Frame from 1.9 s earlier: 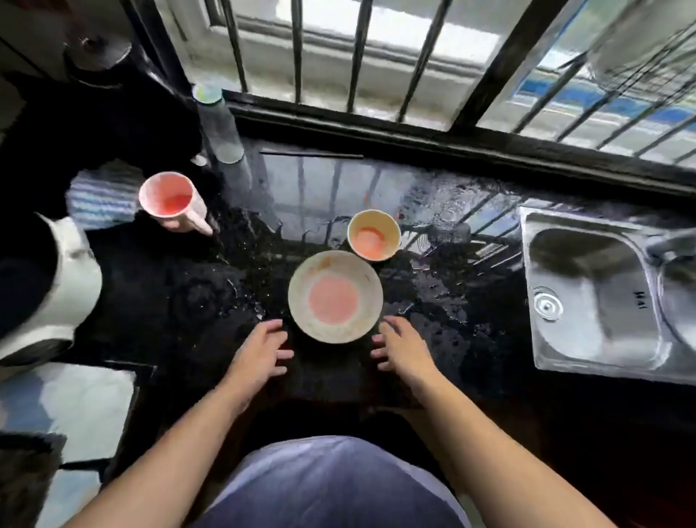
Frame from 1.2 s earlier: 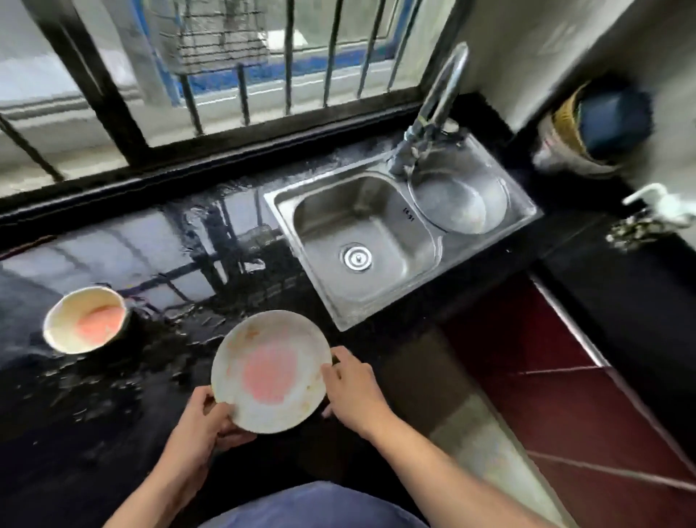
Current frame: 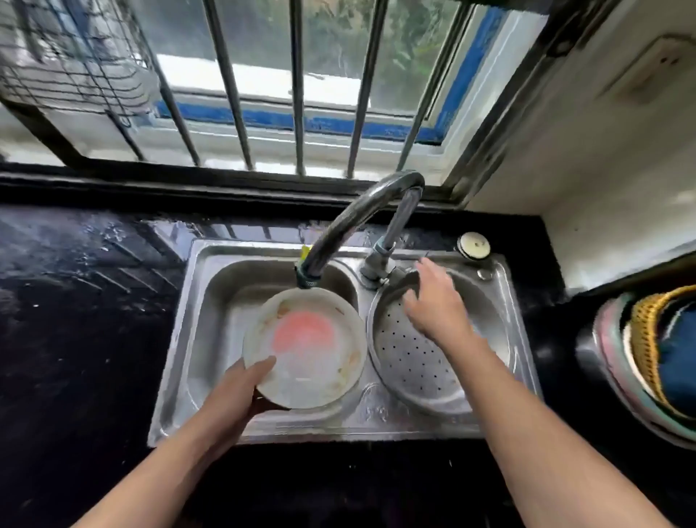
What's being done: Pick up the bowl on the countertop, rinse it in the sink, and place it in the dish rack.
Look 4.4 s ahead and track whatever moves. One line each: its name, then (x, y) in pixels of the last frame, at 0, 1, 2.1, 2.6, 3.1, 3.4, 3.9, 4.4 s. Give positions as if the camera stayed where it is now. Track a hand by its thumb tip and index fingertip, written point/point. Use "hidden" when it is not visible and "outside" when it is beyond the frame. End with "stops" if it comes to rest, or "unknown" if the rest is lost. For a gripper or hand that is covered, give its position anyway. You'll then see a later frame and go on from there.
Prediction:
wide white ceramic bowl: (306, 347) (291, 325) (267, 344) (266, 347) (268, 336) (288, 333) (306, 325) (352, 355)
left hand: (275, 360)/(283, 358) (270, 351)/(269, 340) (262, 386)/(256, 362) (260, 383)/(251, 364) (253, 370)/(238, 348) (266, 372)/(256, 338) (289, 368)/(300, 356) (320, 380)/(341, 383)
right hand: (414, 294)/(417, 265) (350, 328)/(339, 307) (287, 356)/(289, 359) (266, 384)/(258, 384) (374, 347)/(361, 329) (377, 336)/(368, 317) (404, 282)/(403, 267) (383, 339)/(379, 313)

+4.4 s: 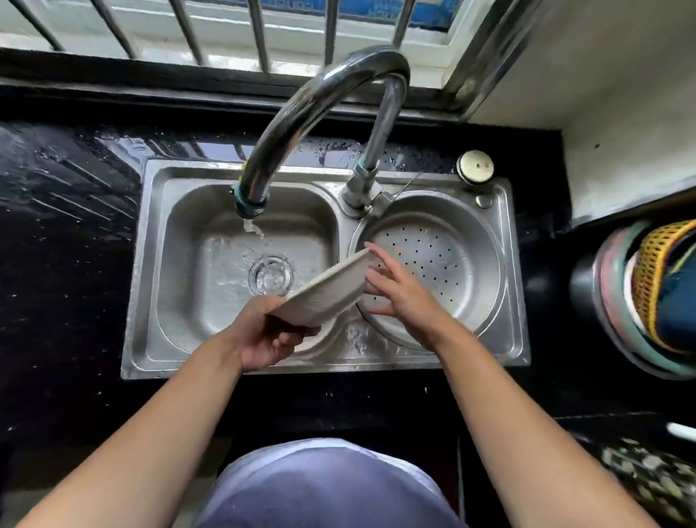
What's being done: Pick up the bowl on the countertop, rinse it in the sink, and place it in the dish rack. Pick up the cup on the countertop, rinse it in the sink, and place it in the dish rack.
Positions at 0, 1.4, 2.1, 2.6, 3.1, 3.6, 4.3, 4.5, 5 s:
wide white ceramic bowl: (324, 292) (381, 264) (390, 276) stops
left hand: (295, 315)/(319, 317) (333, 366)/(315, 334) (241, 434)/(242, 410) outside outside outside outside outside outside
right hand: (361, 274)/(360, 246) (368, 274)/(379, 290) (350, 295)/(360, 284) outside (84, 509)/(112, 491) outside outside outside outside

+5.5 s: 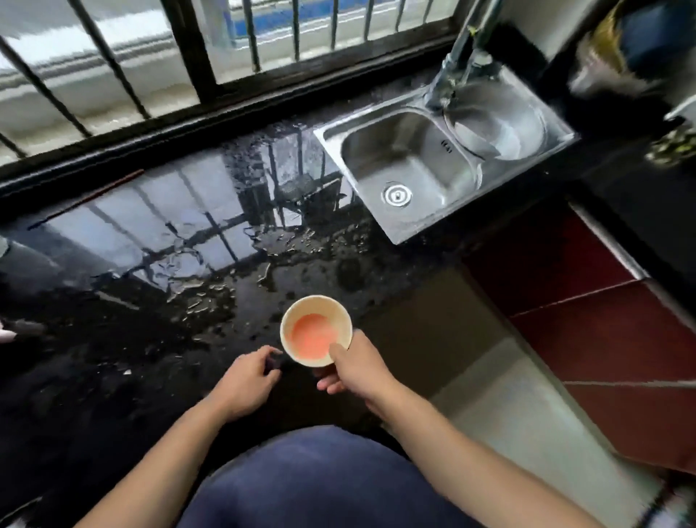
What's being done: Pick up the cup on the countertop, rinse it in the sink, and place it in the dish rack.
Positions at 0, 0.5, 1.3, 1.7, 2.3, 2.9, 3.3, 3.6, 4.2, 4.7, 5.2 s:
small cream cup: (316, 330) (489, 295) (469, 148) (449, 119) (443, 122) (445, 132) (436, 134) (439, 131) (441, 136) (443, 135) (444, 143)
left hand: (275, 371)/(281, 356) (470, 281)/(472, 284) (462, 143)/(462, 155) (450, 117)/(442, 130) (443, 120)/(438, 131) (453, 142)/(442, 143) (444, 140)/(436, 151) (444, 140)/(439, 144) (451, 145)/(441, 156) (454, 139)/(448, 148) (453, 150)/(448, 151)
right hand: (336, 346)/(334, 342) (504, 313)/(501, 312) (510, 107)/(501, 99) (480, 84)/(470, 81) (504, 104)/(489, 100) (486, 100)/(474, 104) (478, 108)/(464, 108) (473, 116)/(462, 116) (462, 121)/(448, 129) (452, 127)/(444, 135) (445, 134)/(441, 139)

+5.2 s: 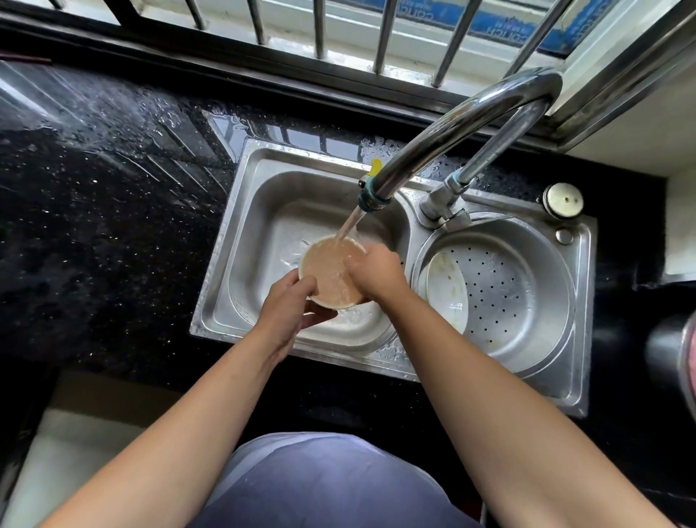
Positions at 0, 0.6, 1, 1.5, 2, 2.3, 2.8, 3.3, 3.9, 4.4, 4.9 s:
small cream cup: (334, 272) (329, 282) (326, 286) (332, 271) (320, 254) (315, 255) (323, 283) (344, 274) (471, 306) (499, 247) (473, 241)
left hand: (315, 293)/(323, 286) (306, 302)/(318, 291) (316, 272)/(314, 272) (323, 281)/(325, 265) (292, 236)/(307, 246) (294, 240)/(322, 253) (320, 251)/(329, 261) (358, 286)/(355, 285) (453, 279)/(473, 287) (426, 349)/(393, 308) (422, 349)/(396, 307)
right hand: (350, 262)/(353, 261) (353, 293)/(349, 277) (349, 291)/(344, 285) (350, 285)/(338, 278) (325, 263)/(302, 277) (311, 259)/(289, 266) (471, 244)/(459, 242) (481, 221)/(486, 209) (514, 285)/(490, 276) (518, 237)/(506, 241) (487, 230)/(476, 237)

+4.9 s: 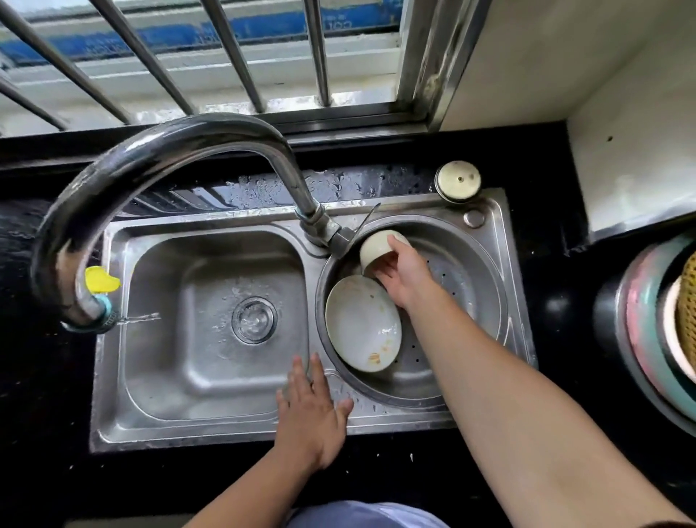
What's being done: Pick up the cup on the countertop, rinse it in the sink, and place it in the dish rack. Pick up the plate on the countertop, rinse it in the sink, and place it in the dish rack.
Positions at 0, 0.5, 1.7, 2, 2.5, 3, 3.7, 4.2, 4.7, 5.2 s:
white plate with orange bear print: hidden hidden outside outside outside outside outside outside outside (183, 405)
left hand: (347, 392)/(307, 354) (345, 391)/(308, 352) outside outside outside outside outside outside outside (145, 456)/(148, 424)
right hand: (384, 238)/(385, 245) (433, 342)/(423, 345) outside outside outside outside outside outside outside (329, 375)/(342, 361)

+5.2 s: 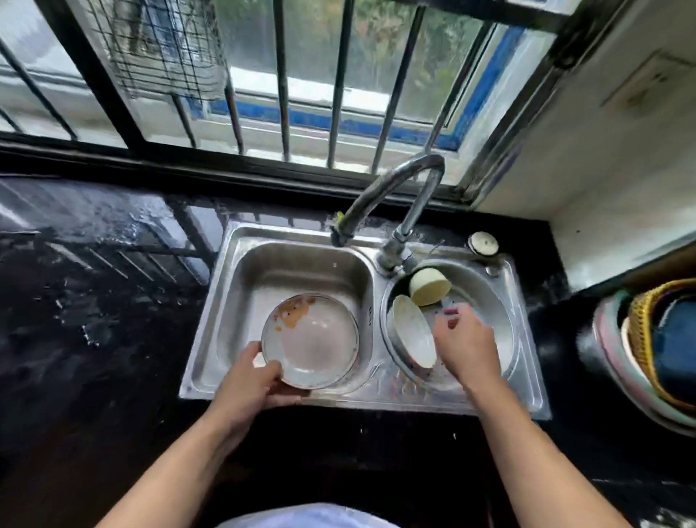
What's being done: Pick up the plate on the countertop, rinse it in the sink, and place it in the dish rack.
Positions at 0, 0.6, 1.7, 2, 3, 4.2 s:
white plate with orange bear print: (310, 341) (332, 278) (319, 286) (318, 292) (315, 306) (299, 310)
left hand: (278, 373)/(283, 349) (309, 305)/(309, 287) (300, 316)/(299, 297) (297, 323)/(295, 302) (297, 333)/(294, 319) (284, 327)/(284, 326)
right hand: (438, 316)/(439, 316) (426, 251)/(423, 258) (421, 292)/(413, 295) (385, 308)/(374, 306) (334, 311)/(332, 292) (313, 339)/(303, 331)

